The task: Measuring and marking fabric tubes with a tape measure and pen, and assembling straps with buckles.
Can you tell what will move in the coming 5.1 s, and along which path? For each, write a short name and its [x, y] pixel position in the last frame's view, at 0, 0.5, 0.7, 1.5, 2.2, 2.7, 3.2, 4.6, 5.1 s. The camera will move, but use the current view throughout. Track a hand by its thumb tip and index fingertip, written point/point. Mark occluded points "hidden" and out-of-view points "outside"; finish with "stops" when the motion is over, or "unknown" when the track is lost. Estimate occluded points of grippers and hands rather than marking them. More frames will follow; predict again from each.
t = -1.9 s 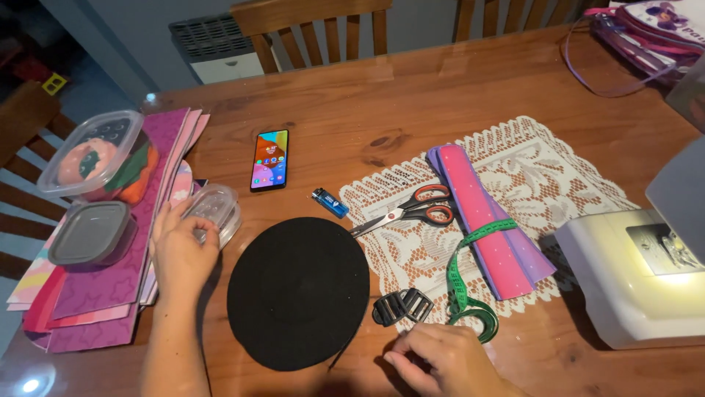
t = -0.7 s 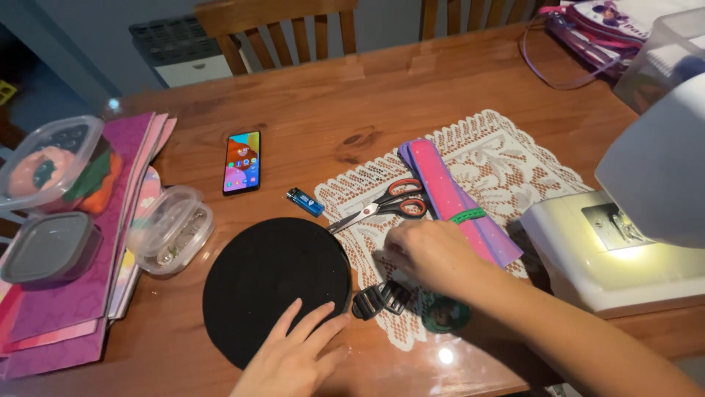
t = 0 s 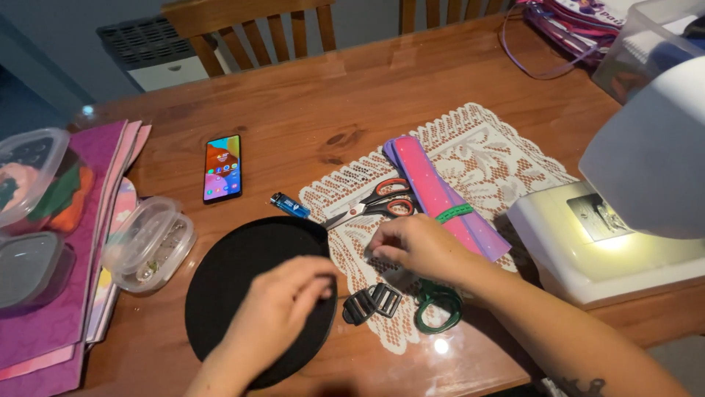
green tape measure: [438, 292] [438, 292] [427, 279] [417, 259] [309, 353] [268, 330] [329, 284] [357, 306] [344, 292]
left hand: [325, 283]/[339, 277] [258, 229]/[267, 221] [250, 228]/[251, 215] [273, 239]/[274, 232] [298, 248]/[301, 266] [286, 247]/[306, 257] [318, 246]/[328, 244] [298, 238]/[286, 226] [276, 244]/[270, 203]
right hand: [376, 254]/[374, 254] [384, 240]/[383, 238] [392, 234]/[390, 229] [425, 194]/[415, 182] [318, 254]/[321, 248] [293, 244]/[296, 231] [311, 203]/[318, 200] [295, 247]/[286, 226] [294, 221]/[288, 216]

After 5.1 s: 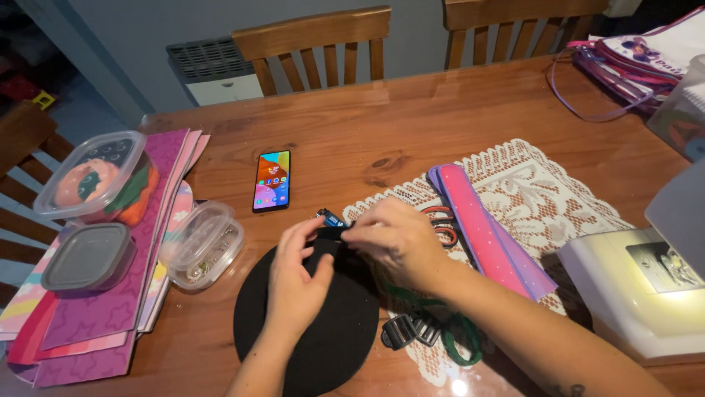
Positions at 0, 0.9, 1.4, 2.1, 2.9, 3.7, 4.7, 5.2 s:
red and black scissors: [438, 229] [438, 229] [438, 229] [404, 235] [350, 276] [351, 273] [356, 256] [363, 227]
short black webbing strips: hidden hidden hidden hidden hidden hidden [321, 271] [259, 240]
left hand: [324, 260]/[323, 221] [307, 254]/[327, 245] [302, 255]/[317, 260] [290, 244]/[306, 251] [285, 252]/[302, 266] [294, 256]/[310, 273] [309, 262]/[333, 260] [235, 245]/[231, 238]
right hand: [349, 240]/[344, 235] [334, 312]/[327, 303] [353, 292]/[354, 281] [447, 225]/[433, 222] [352, 302]/[375, 306] [355, 302]/[378, 303] [331, 294]/[337, 271] [360, 269]/[361, 279]

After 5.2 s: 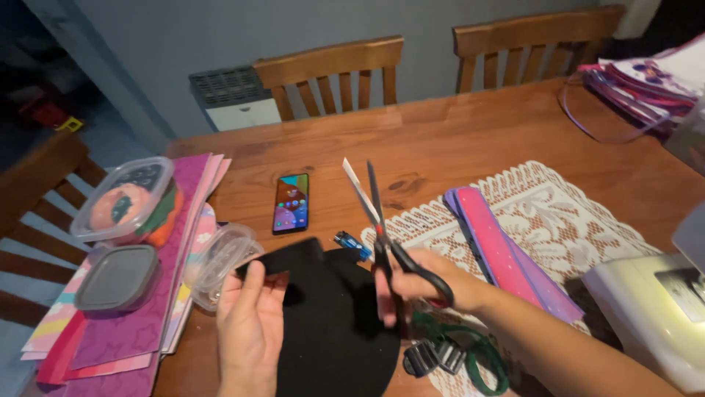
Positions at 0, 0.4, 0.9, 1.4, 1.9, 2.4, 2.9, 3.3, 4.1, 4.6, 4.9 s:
red and black scissors: [388, 248] [365, 306] [380, 267] [384, 264] [413, 217] [429, 230] stops
short black webbing strips: [282, 259] [275, 252] [317, 246] [329, 248] [327, 259] [354, 284] [356, 274] [356, 276] [348, 282] [351, 276] [354, 278]
left hand: [260, 265]/[255, 257] [255, 263]/[251, 251] [294, 267]/[293, 268] [304, 273]/[301, 269] [301, 267]/[300, 256] [342, 281]/[341, 272] [352, 287]/[356, 283] [349, 285]/[347, 286] [357, 292]/[357, 283] [357, 287]/[349, 281] [355, 284]/[348, 283]
right hand: [384, 289]/[384, 300] [385, 341]/[376, 347] [402, 288]/[394, 323] [396, 290]/[414, 318] [429, 242]/[438, 231] [375, 285]/[368, 250] [369, 283]/[357, 264] [370, 278]/[370, 270] [366, 284]/[368, 278] [370, 277]/[382, 268] [367, 287]/[381, 283]

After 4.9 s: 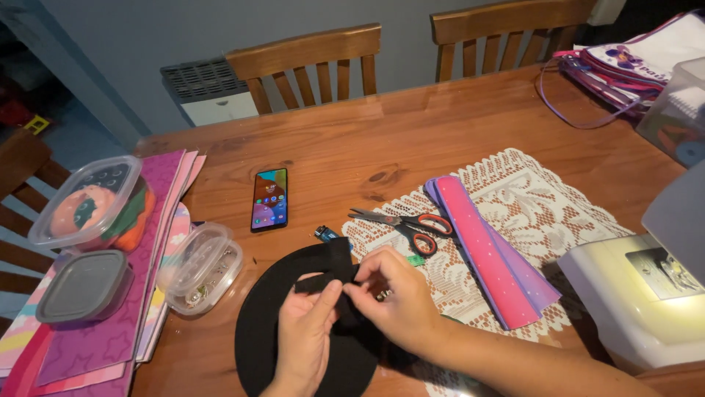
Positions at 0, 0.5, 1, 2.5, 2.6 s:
blue lighter: [328, 235] [326, 231] [357, 221] [416, 299] [417, 300]
short black webbing strips: [335, 276] [280, 261] [321, 293] [378, 338] [378, 338]
left hand: [337, 282]/[330, 281] [279, 265]/[277, 265] [317, 286]/[314, 283] [366, 335]/[370, 326] [366, 334]/[367, 327]
right hand: [348, 285]/[362, 280] [325, 237]/[340, 231] [355, 229]/[353, 231] [418, 289]/[416, 316] [417, 290]/[419, 317]

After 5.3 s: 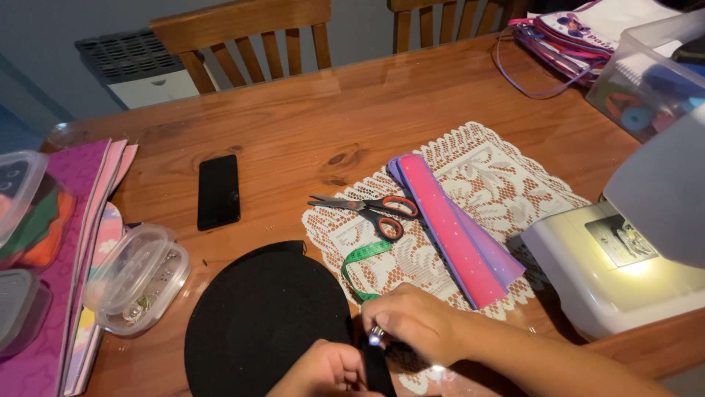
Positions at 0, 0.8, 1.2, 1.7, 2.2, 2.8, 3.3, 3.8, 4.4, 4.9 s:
blue lighter: [378, 334] [377, 322] [373, 329] [377, 314] [349, 345] [350, 352] [343, 341] [271, 219] [289, 216] [289, 216]
short black webbing strips: [374, 369] [324, 310] [324, 308] [325, 307] [322, 289] [319, 292] [315, 288] [213, 273] hidden hidden
left hand: outside/[377, 394] [315, 306]/[313, 298] [312, 306]/[313, 296] [313, 306]/[313, 297] [314, 296]/[316, 325] [313, 296]/[336, 323] [304, 296]/[304, 323] [215, 268]/[212, 285] [231, 281]/[183, 268] [387, 324]/[411, 298]
right hand: [376, 317]/[377, 341] [380, 304]/[385, 332] [373, 311]/[379, 342] [379, 298]/[374, 323] [351, 336]/[349, 352] [351, 341]/[347, 357] [348, 333]/[356, 353] [268, 226]/[276, 211] [430, 320]/[442, 318] [609, 355]/[597, 359]

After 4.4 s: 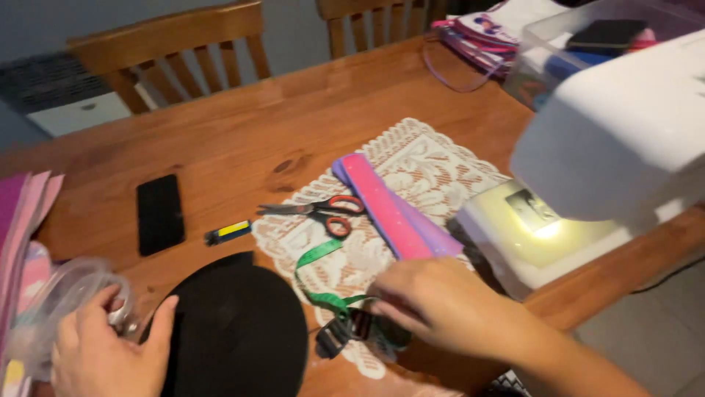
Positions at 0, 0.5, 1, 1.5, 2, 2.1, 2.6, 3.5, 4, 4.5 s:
red and black scissors: [317, 210] [317, 210] [317, 210] [317, 210] [317, 210] [317, 210] [317, 210] [317, 210] [308, 196] [314, 195]
small clear plastic container of metal rings: [72, 309] [72, 309] [72, 309] [72, 309] [72, 309] [72, 309] [72, 309] [91, 303] [94, 296] [96, 288]
left hand: [177, 298]/[122, 291] [335, 314]/[354, 287] [450, 349]/[438, 287] [533, 321]/[488, 258] [394, 339]/[384, 308] [301, 287]/[298, 279] [227, 235]/[222, 234] [63, 324]/[40, 304] [108, 313]/[93, 289] [108, 295]/[88, 276]
right hand: [373, 304]/[385, 301] [535, 313]/[527, 318] [632, 299]/[617, 307] outside unknown

